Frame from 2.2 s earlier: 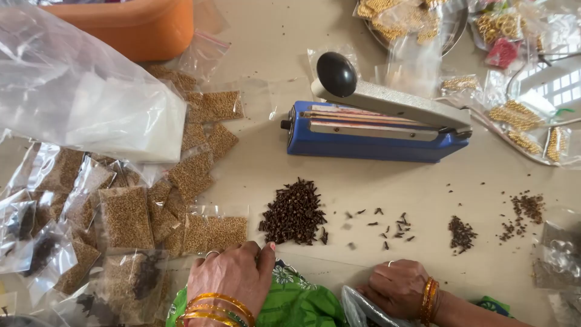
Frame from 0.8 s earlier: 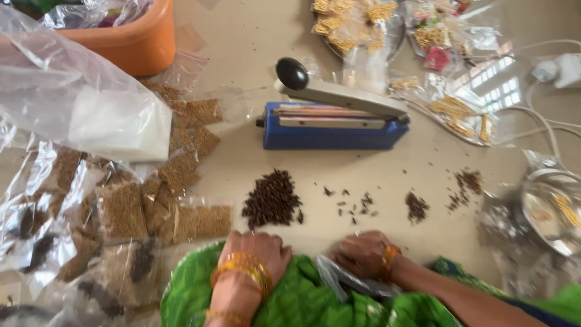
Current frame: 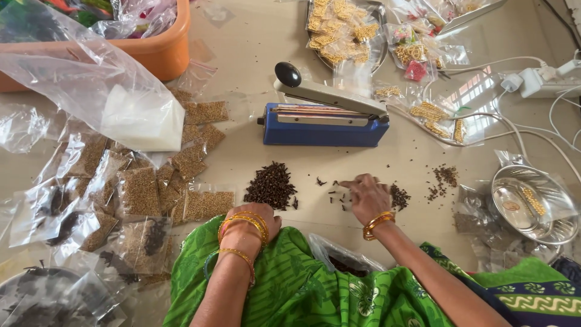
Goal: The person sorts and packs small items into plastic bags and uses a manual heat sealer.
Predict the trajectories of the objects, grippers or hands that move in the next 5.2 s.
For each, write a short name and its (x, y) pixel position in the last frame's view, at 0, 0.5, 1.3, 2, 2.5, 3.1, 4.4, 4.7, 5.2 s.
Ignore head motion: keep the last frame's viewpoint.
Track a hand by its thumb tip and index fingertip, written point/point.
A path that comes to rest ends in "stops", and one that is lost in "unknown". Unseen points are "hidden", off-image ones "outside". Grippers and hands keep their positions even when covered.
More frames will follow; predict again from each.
scattered dark cloves: (338, 193) (336, 191) (333, 193) (331, 194) (340, 194) (290, 187) hidden hidden hidden
left hand: (280, 216)/(263, 223) (282, 215)/(264, 222) (279, 214)/(263, 219) (278, 216)/(261, 217) (280, 215)/(263, 218) (274, 213)/(261, 221) (270, 211)/(259, 214) stops
right hand: (352, 191)/(342, 187) (341, 191)/(342, 191) (339, 184)/(338, 182) (338, 184)/(336, 181) (359, 187)/(381, 166) (289, 179)/(297, 157) (391, 202)/(391, 192) (390, 198)/(390, 192) (383, 191)/(379, 189)

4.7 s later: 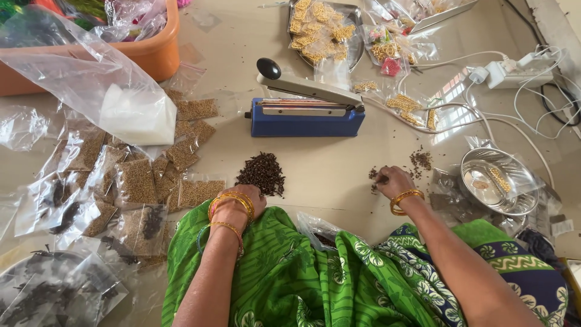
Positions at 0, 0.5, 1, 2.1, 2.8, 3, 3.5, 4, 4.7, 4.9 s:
small heap of cloves: (378, 179) (374, 177) (380, 177) (380, 177) (380, 177) (380, 177) (391, 179) (392, 183) (351, 176) (350, 177)
right hand: (377, 184)/(378, 179) (370, 178)/(366, 176) (349, 188)/(344, 185) (348, 183)/(337, 177) (264, 185)/(275, 157) (301, 185)/(310, 160) (388, 174)/(396, 161) (398, 187)/(396, 183) (377, 178)/(376, 175) (352, 181)/(362, 162)

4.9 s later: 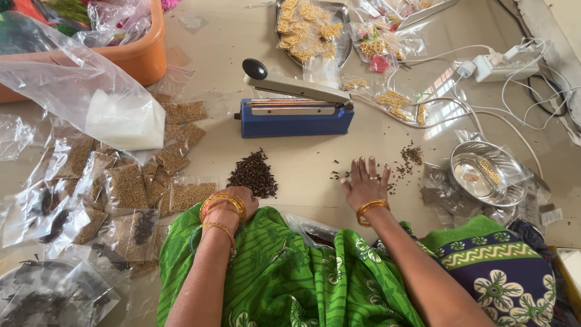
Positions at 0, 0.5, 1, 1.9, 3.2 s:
right hand: (344, 178)/(354, 159) (332, 174)/(341, 155) (322, 190)/(328, 165) (384, 176)/(387, 175) (381, 160)/(381, 155)

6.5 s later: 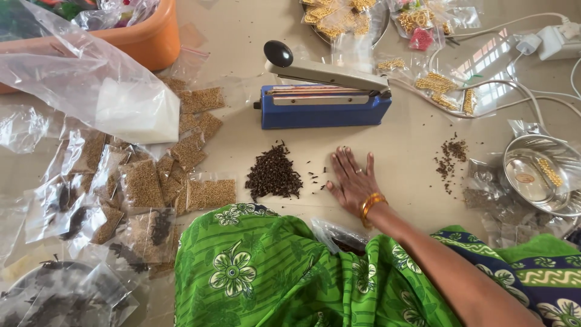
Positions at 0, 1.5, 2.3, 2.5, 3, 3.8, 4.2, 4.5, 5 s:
clear plastic bag of cloves: (340, 237) (340, 237) (340, 237) (340, 237) (349, 220) (341, 196) (338, 196) (350, 201) (353, 210)
right hand: (326, 182)/(334, 155) (342, 187)/(354, 159) (345, 193)/(359, 163) (352, 205)/(361, 182) (372, 199)/(373, 193) (369, 197)/(372, 198) (371, 199)/(373, 201) (361, 189)/(366, 183) (358, 195)/(359, 192)

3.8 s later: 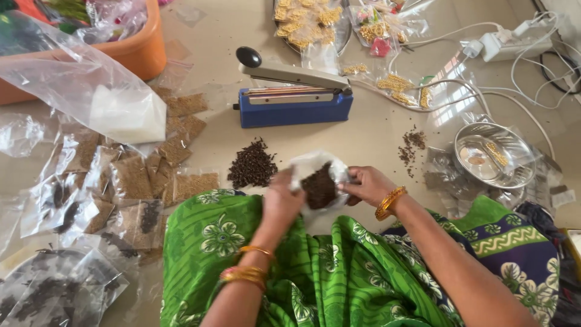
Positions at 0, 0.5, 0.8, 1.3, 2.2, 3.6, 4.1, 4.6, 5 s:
clear plastic bag of cloves: (319, 185) (316, 186) (325, 188) (329, 197) (321, 197) (325, 195) (329, 220) stops
handful of cloves: hidden hidden hidden hidden hidden (351, 160) (338, 168) stops
left hand: (301, 191)/(295, 169) (309, 193)/(283, 160) (312, 200)/(320, 166) (317, 204)/(326, 179) (303, 204)/(311, 173) (303, 204)/(305, 173) (310, 246)/(324, 243) stops
right hand: (344, 186)/(348, 188) (345, 187)/(348, 190) (335, 178)/(340, 172) (334, 184)/(336, 183) (319, 215)/(315, 185) (336, 170)/(339, 165) (367, 157)/(362, 155) (357, 167)/(349, 168) (361, 162)/(355, 159)

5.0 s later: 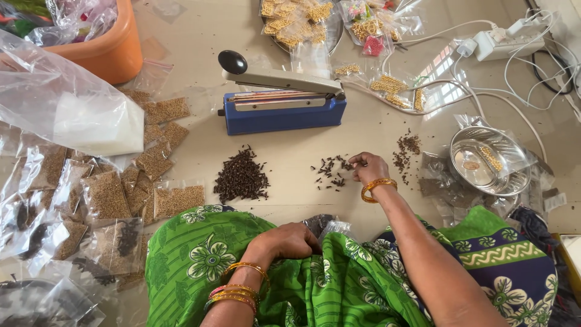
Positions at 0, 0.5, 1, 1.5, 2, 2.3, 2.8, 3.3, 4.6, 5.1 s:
clear plastic bag of cloves: (327, 226) (327, 226) (327, 226) (327, 226) (327, 226) (327, 226) (314, 218) (322, 206) stops
handful of cloves: (332, 172) (332, 172) (330, 174) (335, 171) (286, 173) (270, 178) hidden hidden hidden hidden
left hand: (302, 253)/(321, 250) (302, 253)/(323, 250) (303, 252)/(324, 249) (303, 253)/(324, 250) (309, 259)/(317, 255) (306, 258)/(314, 255) (297, 218)/(307, 185) (298, 224)/(314, 197) (299, 218)/(301, 186) (298, 218)/(300, 186)
right hand: (356, 164)/(350, 162) (357, 169)/(347, 167) (342, 170)/(334, 167) (352, 167)/(347, 166) (288, 165)/(300, 145) (275, 163)/(275, 142) (326, 200)/(327, 203) (339, 201)/(331, 186) (306, 211)/(306, 202) (309, 215)/(308, 207)

